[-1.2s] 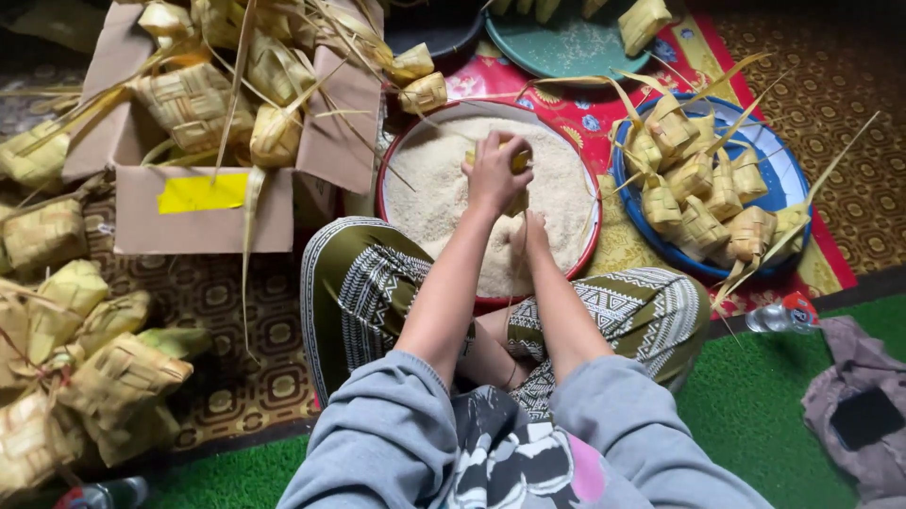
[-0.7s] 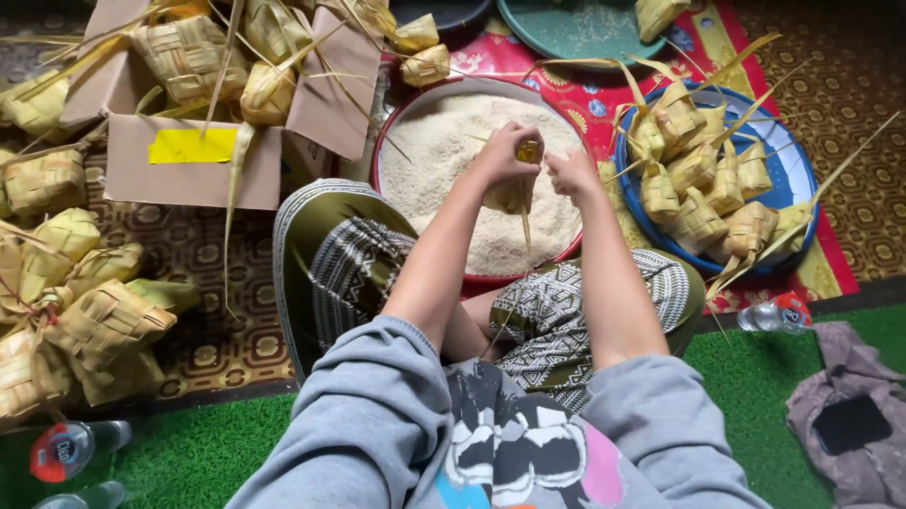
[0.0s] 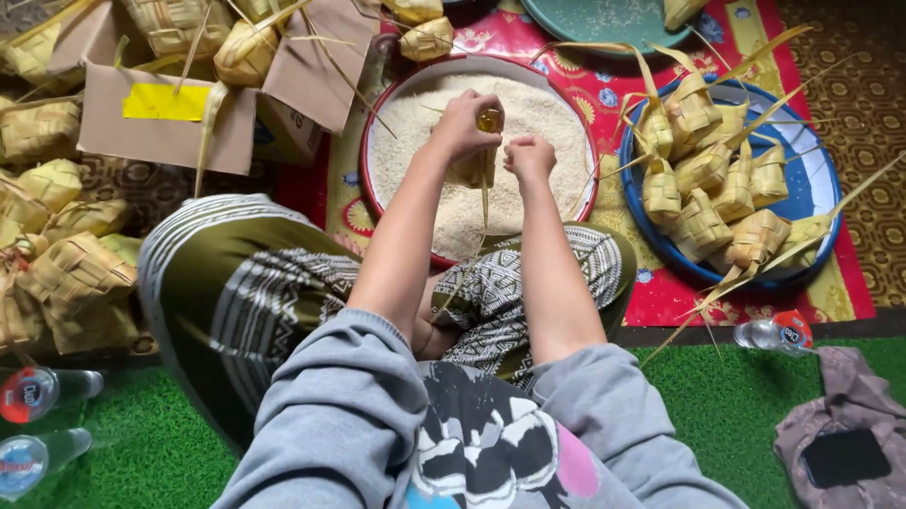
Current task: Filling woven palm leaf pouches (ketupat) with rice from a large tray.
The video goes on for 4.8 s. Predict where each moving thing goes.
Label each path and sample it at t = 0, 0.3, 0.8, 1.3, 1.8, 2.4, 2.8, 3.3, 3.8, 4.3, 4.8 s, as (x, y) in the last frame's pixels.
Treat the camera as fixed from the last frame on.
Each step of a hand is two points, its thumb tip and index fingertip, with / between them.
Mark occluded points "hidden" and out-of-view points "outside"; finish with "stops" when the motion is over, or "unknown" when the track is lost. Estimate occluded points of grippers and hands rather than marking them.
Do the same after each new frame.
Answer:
woven palm leaf pouch: (477, 150) (500, 170) (484, 178) (457, 153) (457, 145) (460, 150) (466, 162) (463, 145) stops
left hand: (499, 139)/(501, 124) (528, 169)/(535, 147) (506, 174)/(511, 157) (472, 143)/(472, 135) (479, 142)/(474, 135) (482, 147)/(474, 136) (483, 165)/(481, 153) (481, 150)/(477, 137) stops
right hand: (510, 151)/(512, 145) (515, 198)/(525, 176) (507, 187)/(529, 179) (507, 153)/(520, 150) (492, 180)/(496, 171) (489, 123)/(498, 136) (492, 147)/(509, 139) (478, 184)/(495, 162) (502, 84)/(499, 106) (483, 176)/(483, 159) (480, 186)/(495, 163)

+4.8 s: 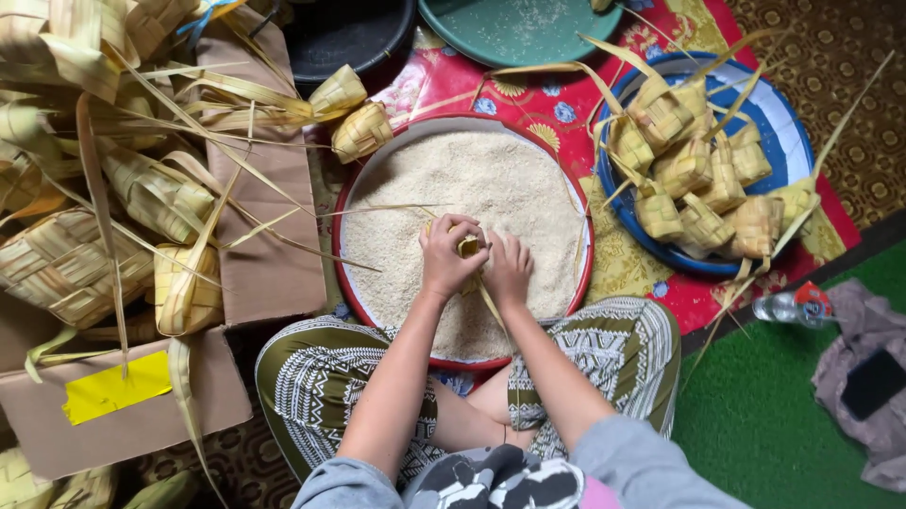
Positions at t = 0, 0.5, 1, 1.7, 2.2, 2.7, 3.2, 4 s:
right hand: (481, 261)/(489, 233) (499, 189)/(493, 210) (483, 258)/(491, 231) (490, 233)/(497, 214) (494, 229)/(499, 221) (490, 238)/(490, 229) (493, 226)/(498, 222) (503, 206)/(498, 218)

